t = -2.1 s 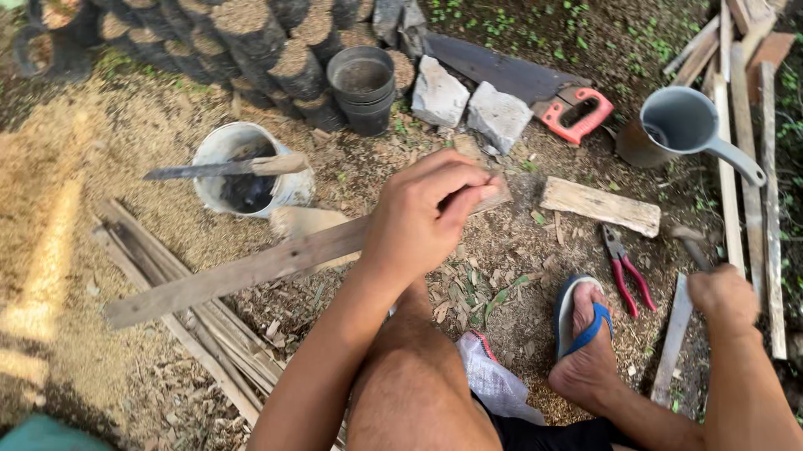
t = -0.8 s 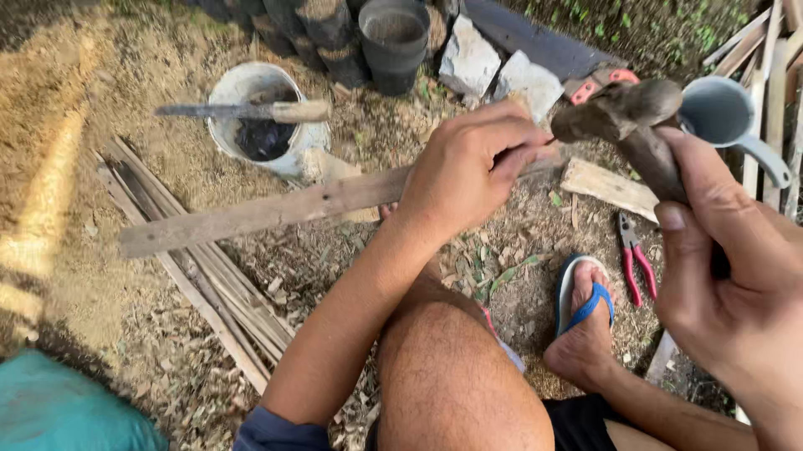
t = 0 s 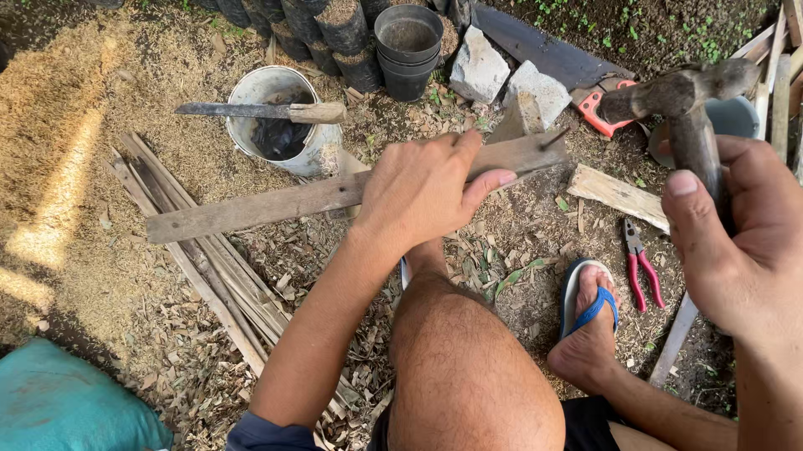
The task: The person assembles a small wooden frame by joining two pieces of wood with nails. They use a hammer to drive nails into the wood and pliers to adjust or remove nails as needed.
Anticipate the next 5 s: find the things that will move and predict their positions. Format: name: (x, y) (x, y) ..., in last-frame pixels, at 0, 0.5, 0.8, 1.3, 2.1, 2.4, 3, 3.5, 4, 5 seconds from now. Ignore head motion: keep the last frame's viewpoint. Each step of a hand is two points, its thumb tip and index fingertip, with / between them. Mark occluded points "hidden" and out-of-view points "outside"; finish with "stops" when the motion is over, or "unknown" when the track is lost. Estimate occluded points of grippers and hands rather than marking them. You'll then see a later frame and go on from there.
ball-peen hammer: (688, 125) (626, 101) (619, 95) (613, 101) (689, 142) (685, 137) (797, 85) (723, 108) (671, 96) (573, 73)
long flat wooden slat: (355, 189) (365, 190) (379, 186) (382, 190) (357, 201) stops
metal nail: (555, 138) (564, 142) (568, 138) (580, 129) (562, 146) stops
left hand: (498, 184)/(460, 141) (539, 185)/(528, 117) (527, 180)/(478, 146) (532, 177)/(485, 158) (520, 182)/(467, 155) (523, 184)/(467, 159) (521, 188)/(469, 162) (520, 187)/(468, 161) (520, 191)/(470, 165) (520, 191)/(475, 161)
right hand: (670, 178)/(679, 151) (576, 159)/(598, 130) (577, 146)/(596, 134) (581, 148)/(593, 144) (724, 188)/(728, 138) (680, 243)/(702, 198) (578, 275)/(580, 266) (740, 215)/(735, 162) (696, 208)/(694, 141) (555, 138)/(590, 137)

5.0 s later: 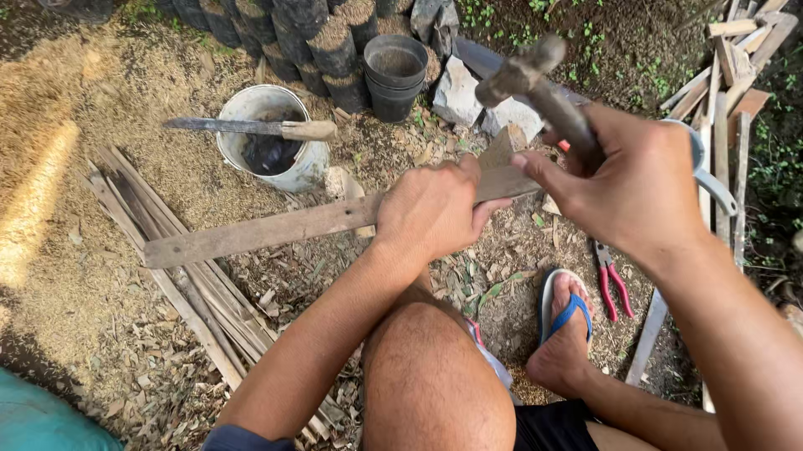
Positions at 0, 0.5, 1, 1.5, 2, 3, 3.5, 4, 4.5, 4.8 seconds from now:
ball-peen hammer: (550, 100) (576, 105) (672, 120) (669, 158) hidden hidden (641, 162) (656, 157) (672, 151) (643, 153)
left hand: (503, 205)/(461, 177) (511, 200)/(465, 172) (494, 194)/(445, 157) (504, 206)/(457, 181) (504, 213)/(456, 193) (507, 208)/(462, 189) stops
right hand: (536, 156)/(566, 156) (563, 149)/(578, 160) (701, 161)/(683, 142) (700, 209)/(693, 160) (661, 223)/(661, 185) (640, 234)/(639, 189) (651, 221)/(649, 168) (616, 226)/(620, 180) (637, 236)/(659, 178) (622, 228)/(639, 177)

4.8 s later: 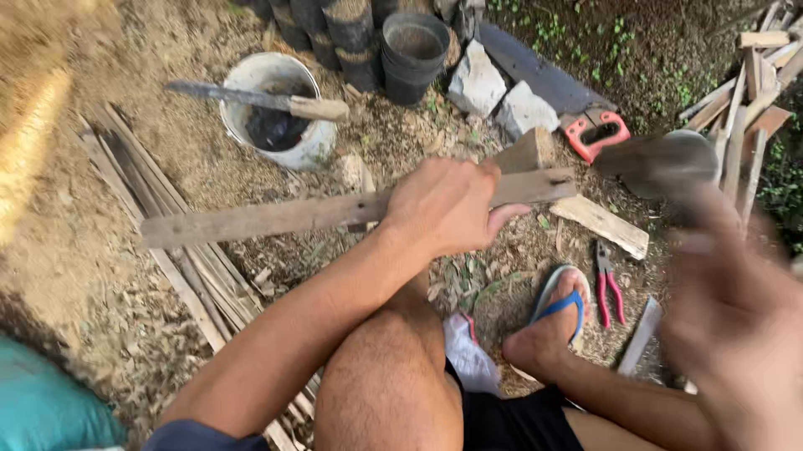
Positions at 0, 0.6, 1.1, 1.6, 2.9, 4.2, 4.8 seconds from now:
ball-peen hammer: (671, 175) (615, 199) (616, 198) (616, 196) (669, 185) (488, 271) (488, 271)
long flat wooden slat: (359, 208) (355, 206) (357, 210) (356, 214) (350, 190) (400, 191) (409, 189)
thick wooden post: (524, 152) (524, 152) (524, 152) (524, 152) (518, 159) (490, 172) (498, 165)
left hand: (522, 207)/(475, 182) (523, 214)/(477, 189) (522, 210)/(477, 186) (523, 219)/(479, 196) (506, 189)/(463, 146) (368, 229)/(341, 189) (373, 227)/(371, 145)
right hand: (638, 249)/(663, 198) (631, 246)/(648, 201) (614, 266)/(625, 225) (629, 235)/(638, 196) (662, 226)/(673, 204) (553, 171)/(562, 137) (572, 170)/(581, 135)

